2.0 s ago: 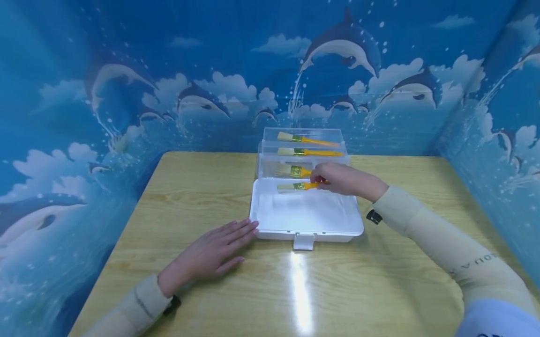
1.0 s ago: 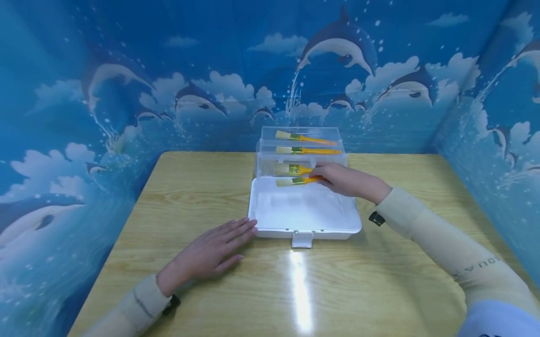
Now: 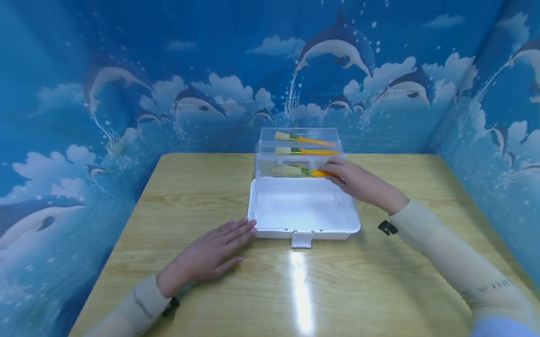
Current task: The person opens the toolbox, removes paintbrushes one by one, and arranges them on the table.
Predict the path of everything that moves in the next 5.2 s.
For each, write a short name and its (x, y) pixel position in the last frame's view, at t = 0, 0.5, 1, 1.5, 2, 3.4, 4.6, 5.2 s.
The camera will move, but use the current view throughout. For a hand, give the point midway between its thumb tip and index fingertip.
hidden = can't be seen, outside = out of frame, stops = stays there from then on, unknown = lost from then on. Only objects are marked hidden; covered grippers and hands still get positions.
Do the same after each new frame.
medium orange-handled paintbrush: (316, 172) (330, 169) (340, 171) (346, 171) (354, 174) (377, 178) (376, 185) (376, 189)
right hand: (320, 178) (336, 175) (347, 177) (352, 177) (361, 179) (381, 183) (379, 191) (380, 196)

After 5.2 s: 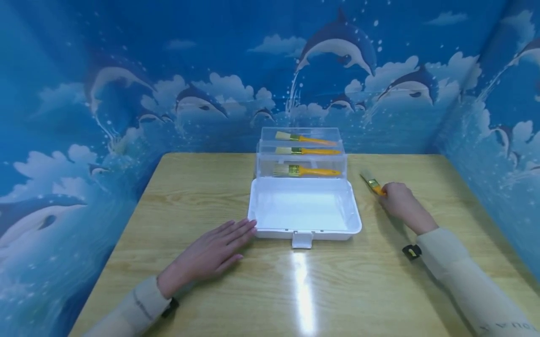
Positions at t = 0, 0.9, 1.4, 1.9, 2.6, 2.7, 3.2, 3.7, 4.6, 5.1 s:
right hand: (382, 196) (374, 198) (374, 200) (374, 200) (375, 199) (375, 196) (376, 184) (364, 174) (323, 175) (315, 174)

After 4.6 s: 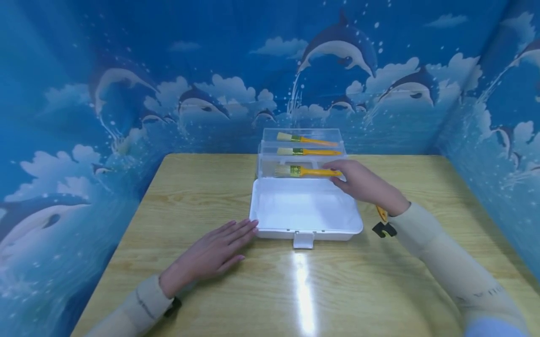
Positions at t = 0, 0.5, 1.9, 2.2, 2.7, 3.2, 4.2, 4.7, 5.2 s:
wide orange-handled paintbrush: (308, 171) (308, 171) (308, 173) (308, 173) (308, 174) (309, 171) (315, 170) (320, 169) (327, 168)
right hand: (325, 175) (317, 174) (311, 178) (309, 178) (310, 178) (313, 176) (319, 173) (325, 172) (332, 172)

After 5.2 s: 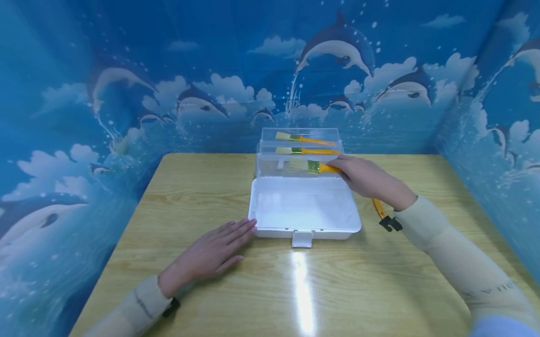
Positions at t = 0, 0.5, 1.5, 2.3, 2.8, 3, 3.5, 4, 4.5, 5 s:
wide orange-handled paintbrush: (326, 168) (335, 168) (343, 168) (352, 169) (357, 170) (358, 171) (361, 174) (365, 176) (371, 178) (376, 181)
right hand: (330, 171) (340, 171) (349, 171) (358, 173) (362, 175) (364, 175) (367, 178) (371, 180) (376, 182) (382, 186)

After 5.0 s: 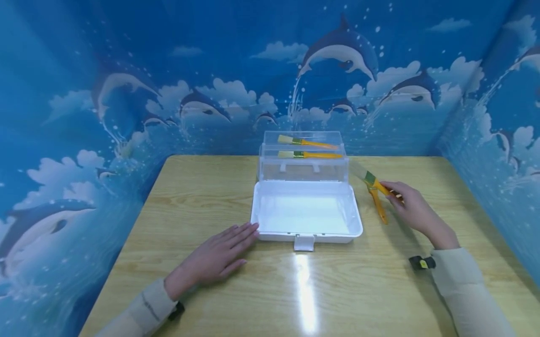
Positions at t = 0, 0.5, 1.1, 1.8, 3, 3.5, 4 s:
wide orange-handled paintbrush: (378, 185) (385, 189) (388, 190) (391, 191) (391, 195) stops
right hand: (384, 190) (390, 194) (393, 195) (397, 196) stops

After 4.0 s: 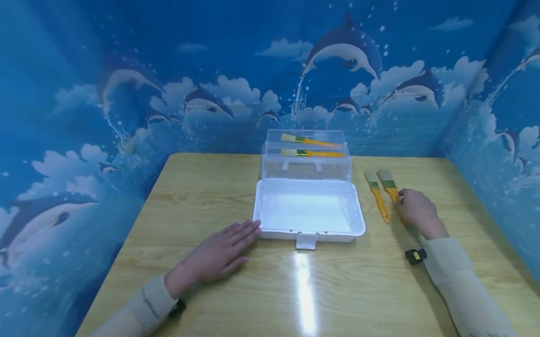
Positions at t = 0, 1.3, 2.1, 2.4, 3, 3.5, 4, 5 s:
right hand: (399, 199) (379, 194) (357, 178) (353, 172) (339, 157) (326, 153) (317, 152) (313, 155)

